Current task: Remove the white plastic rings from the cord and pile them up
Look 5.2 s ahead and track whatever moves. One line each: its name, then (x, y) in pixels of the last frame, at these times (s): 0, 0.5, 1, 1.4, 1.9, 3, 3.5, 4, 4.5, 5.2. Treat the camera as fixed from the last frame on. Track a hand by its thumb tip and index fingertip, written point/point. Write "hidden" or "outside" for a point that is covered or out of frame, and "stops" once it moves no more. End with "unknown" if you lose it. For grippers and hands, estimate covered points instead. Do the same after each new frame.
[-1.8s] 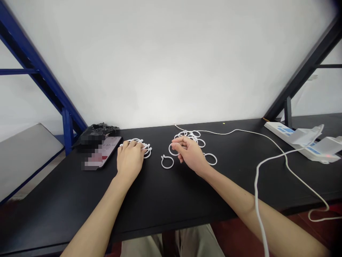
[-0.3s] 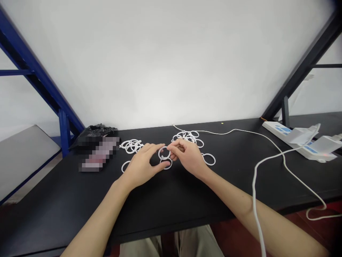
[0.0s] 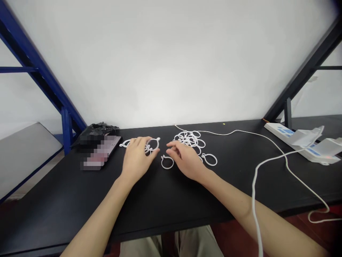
white plastic ring: (167, 162) (167, 158) (163, 147) (161, 153) (167, 156) (166, 155) (145, 147) hidden hidden hidden
left hand: (156, 149)/(152, 141) (152, 146)/(151, 140) (166, 151)/(167, 143) (167, 156)/(170, 146) (168, 158)/(169, 155) (171, 160)/(168, 151) (148, 147)/(145, 138) (147, 146)/(146, 141) (162, 149)/(165, 149) (164, 150)/(164, 142)
right hand: (167, 151)/(166, 147) (169, 160)/(164, 161) (168, 152)/(166, 150) (164, 155)/(165, 149) (169, 152)/(167, 154) (172, 147)/(167, 151) (173, 151)/(174, 143) (181, 148)/(177, 149) (166, 156)/(165, 159) (171, 150)/(165, 152)

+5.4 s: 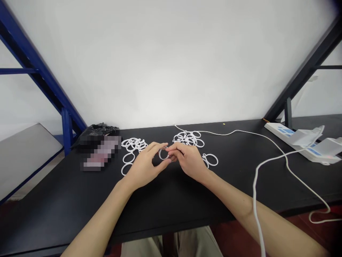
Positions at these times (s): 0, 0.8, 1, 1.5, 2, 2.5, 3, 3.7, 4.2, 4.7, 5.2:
white plastic ring: (164, 153) (146, 147) hidden hidden hidden hidden hidden hidden hidden hidden hidden
white plastic ring: hidden hidden hidden (172, 161) (165, 157) (163, 155) (150, 149) hidden hidden hidden hidden
white plastic ring: hidden hidden hidden hidden hidden hidden hidden hidden (177, 159) (170, 158) (162, 152)
left hand: (168, 158)/(168, 145) (147, 146)/(146, 138) (159, 152)/(161, 143) (160, 154)/(164, 147) (162, 153)/(166, 155) (166, 155)/(168, 147) (153, 152)/(152, 142) (159, 154)/(161, 147) (159, 154)/(161, 150) (156, 155)/(164, 147) (160, 148)/(161, 152)
right hand: (173, 150)/(166, 153) (171, 152)/(171, 154) (171, 150)/(170, 150) (169, 164)/(164, 163) (169, 151)/(165, 151) (171, 150)/(167, 154) (169, 160)/(174, 153) (167, 154)/(170, 156) (172, 162)/(174, 159) (172, 160)/(165, 158) (167, 155)/(165, 151)

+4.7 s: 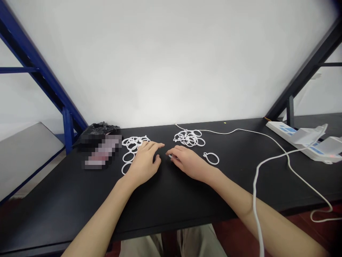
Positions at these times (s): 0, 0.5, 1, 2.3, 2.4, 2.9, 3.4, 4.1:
white plastic ring: (172, 156) (163, 151) (163, 150) (146, 147) (146, 147) hidden hidden hidden
white plastic ring: hidden hidden hidden hidden hidden (178, 141) (178, 146) (168, 156)
left hand: (157, 154)/(165, 146) (161, 146)/(163, 151) (162, 147)/(164, 145) (147, 150)/(146, 141) (146, 151)/(146, 141) (157, 151)/(157, 141) (162, 153)/(163, 141) (171, 161)/(173, 149)
right hand: (173, 158)/(166, 156) (169, 154)/(167, 149) (170, 149)/(167, 149) (183, 145)/(178, 145) (183, 145)/(178, 146) (180, 143)/(177, 142) (177, 143)/(173, 142) (169, 149)/(170, 150)

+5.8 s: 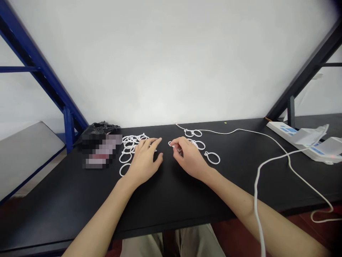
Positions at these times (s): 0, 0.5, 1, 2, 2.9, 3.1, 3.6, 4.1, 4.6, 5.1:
white plastic ring: (175, 146) (166, 150) (168, 155) (149, 150) hidden hidden hidden hidden hidden hidden
white plastic ring: hidden hidden hidden hidden (169, 149) (170, 150) (170, 153) (169, 154) (169, 151) (150, 148)
left hand: (160, 153)/(162, 139) (169, 155)/(167, 140) (171, 160)/(172, 146) (150, 153)/(151, 145) (166, 152)/(167, 155) (168, 155)/(170, 157) (171, 159)/(171, 163) (169, 160)/(168, 164) (167, 156)/(169, 158) (151, 151)/(152, 151)
right hand: (176, 149)/(170, 145) (169, 149)/(169, 146) (170, 149)/(168, 152) (174, 153)/(171, 150) (173, 142)/(169, 144) (173, 141)/(170, 145) (172, 146)/(172, 149) (172, 147)/(171, 151) (172, 146)/(170, 145) (174, 150)/(171, 147)

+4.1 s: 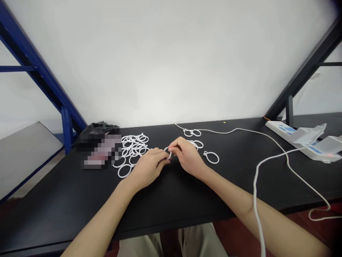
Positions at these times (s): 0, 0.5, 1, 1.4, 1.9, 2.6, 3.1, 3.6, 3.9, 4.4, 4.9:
white plastic ring: (168, 153) (167, 150) (149, 148) (149, 147) (148, 150) (148, 150) hidden hidden hidden hidden hidden
white plastic ring: hidden hidden hidden hidden (177, 147) (181, 152) (168, 148) (168, 148) (163, 147) (162, 144) (162, 147)
white plastic ring: hidden hidden hidden hidden hidden (181, 157) (169, 153) (172, 160) (164, 159) stops
left hand: (168, 160)/(167, 164) (166, 156)/(168, 157) (150, 151)/(151, 151) (149, 151)/(150, 152) (173, 158)/(173, 159) (174, 163)/(178, 159) (166, 148)/(168, 151) (164, 144)/(166, 145) (161, 141)/(163, 142) (166, 146)/(165, 141) (167, 148)/(168, 144)
right hand: (171, 147)/(170, 151) (171, 145)/(169, 145) (173, 150)/(170, 147) (181, 149)/(174, 146) (181, 148)/(169, 144) (185, 138)/(176, 137) (173, 144)/(167, 148) (171, 145)/(172, 147) (168, 150)/(168, 147) (168, 150)/(169, 148) (168, 151)/(166, 149)

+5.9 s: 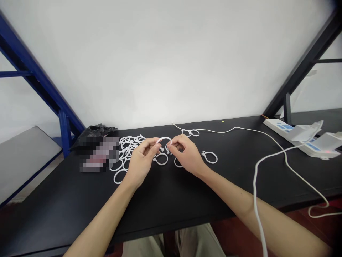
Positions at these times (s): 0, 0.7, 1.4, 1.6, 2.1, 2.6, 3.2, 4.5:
white plastic ring: (164, 143) (161, 152) (159, 151) (147, 149) hidden hidden hidden hidden
white plastic ring: (161, 159) (161, 159) (161, 159) (161, 159) (161, 147) (161, 146) (167, 157) (163, 148)
left hand: (160, 145)/(160, 141) (159, 144)/(161, 144) (165, 151)/(163, 144) (151, 148)/(147, 141) (160, 144)/(161, 138) (165, 149)/(164, 141) (171, 160)/(172, 153) (165, 155)/(165, 139)
right hand: (169, 146)/(168, 146) (165, 151)/(163, 148) (168, 148)/(166, 143) (162, 166)/(163, 161) (165, 151)/(166, 153) (165, 151)/(166, 143) (169, 149)/(167, 155) (170, 143)/(166, 143)

